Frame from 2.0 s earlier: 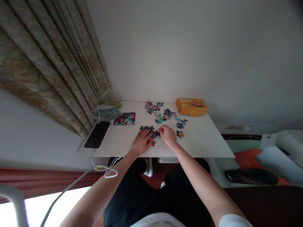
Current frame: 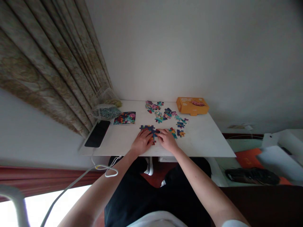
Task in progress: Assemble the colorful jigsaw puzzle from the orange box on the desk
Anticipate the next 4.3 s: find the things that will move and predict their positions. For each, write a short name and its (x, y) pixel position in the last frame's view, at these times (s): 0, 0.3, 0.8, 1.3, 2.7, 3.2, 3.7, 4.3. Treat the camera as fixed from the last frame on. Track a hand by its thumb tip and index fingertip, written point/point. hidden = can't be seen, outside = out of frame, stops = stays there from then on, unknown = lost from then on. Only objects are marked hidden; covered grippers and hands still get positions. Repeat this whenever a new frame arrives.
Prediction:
orange patterned puzzle piece: (173, 132) (173, 132) (173, 132) hidden (174, 134) (165, 138) (163, 142) (151, 141)
left hand: (152, 141)/(154, 135) (152, 140)/(154, 135) (152, 141)/(154, 135) (155, 143)/(157, 137) (151, 139)/(153, 135) (164, 143)/(165, 134) (163, 144)/(164, 136) (143, 141)/(145, 134)
right hand: (159, 136)/(154, 135) (157, 137)/(154, 136) (157, 136)/(154, 134) (164, 135)/(162, 134) (172, 129)/(173, 127) (165, 136)/(167, 135) (164, 139)/(167, 139) (163, 135)/(164, 137)

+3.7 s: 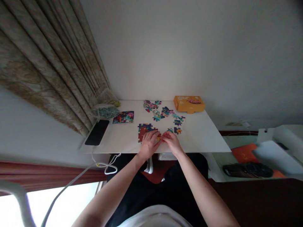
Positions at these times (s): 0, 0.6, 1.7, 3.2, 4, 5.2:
orange patterned puzzle piece: (158, 137) (148, 138) (151, 140) stops
green and yellow puzzle piece: hidden hidden (156, 138) (150, 140) (150, 140) (150, 149)
left hand: (160, 141)/(161, 133) (141, 138)/(143, 132) (142, 141)/(146, 135) (144, 138)/(148, 133) (144, 138)/(148, 133) (148, 144)/(150, 135)
right hand: (160, 136)/(164, 136) (160, 132)/(161, 134) (159, 136)/(159, 134) (151, 143)/(149, 140) (151, 144)/(148, 141) (177, 133)/(177, 127)

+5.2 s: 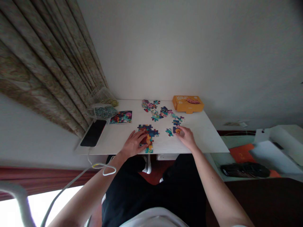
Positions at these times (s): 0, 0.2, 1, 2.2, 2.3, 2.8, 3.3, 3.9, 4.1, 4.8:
blue puzzle piece with orange spot: (177, 131) (178, 130) (163, 125) (149, 122) (149, 122) hidden hidden (147, 123) stops
teal puzzle piece: (169, 132) (169, 132) (169, 132) (169, 132) (169, 132) (169, 132) (173, 126) (173, 126) (173, 126) (171, 126)
left hand: (146, 145)/(148, 136) (147, 146)/(149, 135) (148, 138)/(150, 133) (148, 131)/(150, 125) (149, 130)/(151, 125) (151, 124)/(154, 119) (157, 122)/(159, 119) (147, 116)/(148, 117) (142, 113)/(145, 111) (154, 111)/(153, 106)
right hand: (176, 133)/(176, 127) (176, 133)/(178, 126) (161, 126)/(162, 121) (150, 123)/(148, 120) (151, 122)/(148, 120) (167, 134)/(169, 128) (172, 128)/(173, 124) (173, 127)/(174, 124) (172, 128)/(172, 125) (171, 128)/(170, 125)

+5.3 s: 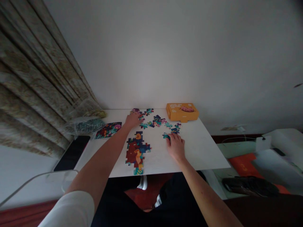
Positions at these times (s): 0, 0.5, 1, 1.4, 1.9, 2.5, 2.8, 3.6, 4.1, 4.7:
teal puzzle piece: (166, 136) (167, 135) (158, 132) (155, 126) (154, 126) hidden hidden hidden hidden hidden
dark puzzle piece with red flower: hidden hidden hidden (137, 117) (134, 116) (123, 149) stops
left hand: (143, 120)/(140, 117) (136, 121)/(138, 117) (130, 120)/(130, 117) (139, 119)/(139, 115) (137, 119)/(134, 112) (124, 153)/(123, 146) (124, 151)/(125, 146) (120, 157)/(126, 151) (121, 155)/(127, 147) (123, 146)/(121, 147)
right hand: (168, 138)/(168, 136) (169, 137)/(171, 132) (160, 133)/(160, 128) (158, 125)/(160, 122) (159, 123)/(161, 121) (161, 124)/(164, 123) (145, 142)/(146, 137) (140, 150)/(139, 145) (139, 150)/(139, 145) (137, 156)/(136, 148)

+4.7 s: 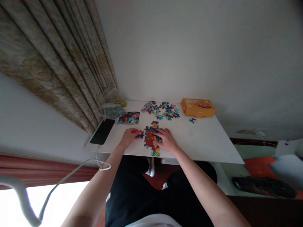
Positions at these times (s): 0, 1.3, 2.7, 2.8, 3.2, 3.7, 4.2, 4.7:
red and teal puzzle piece: hidden hidden hidden hidden (150, 112) (148, 116) (148, 117) (151, 127)
left hand: (142, 131)/(139, 132) (143, 133)/(140, 134) (150, 143)/(151, 138) (149, 142)/(151, 138) (149, 142)/(151, 138) (150, 142)/(151, 138) (149, 142)/(150, 138) (149, 141)/(150, 133)
right hand: (153, 141)/(152, 135) (154, 141)/(154, 135) (154, 122)/(153, 121) (151, 119)/(150, 116) (148, 112)/(152, 111) (147, 119)/(149, 116) (147, 120)/(147, 113) (150, 126)/(151, 124)

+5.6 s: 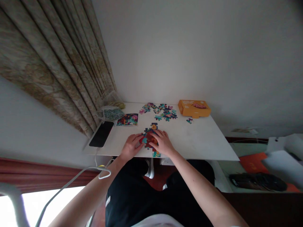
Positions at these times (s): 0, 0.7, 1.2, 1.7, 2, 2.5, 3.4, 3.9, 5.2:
blue and purple puzzle piece: (189, 120) (189, 120) (189, 120) (189, 120) (189, 120) (189, 120) (189, 120) (188, 120) (179, 119)
left hand: (143, 143)/(144, 137) (140, 146)/(141, 141) (142, 143)/(144, 138) (142, 142)/(144, 138) (143, 145)/(147, 139) (146, 144)/(148, 141) (144, 143)/(147, 141) (149, 131)/(152, 128) (169, 121)/(167, 117)
right hand: (150, 142)/(150, 135) (150, 138)/(150, 130) (151, 137)/(150, 130) (151, 137)/(150, 130) (150, 137)/(150, 130) (159, 123)/(157, 120) (164, 120)/(164, 118) (183, 120)/(185, 118) (174, 122)/(177, 119)

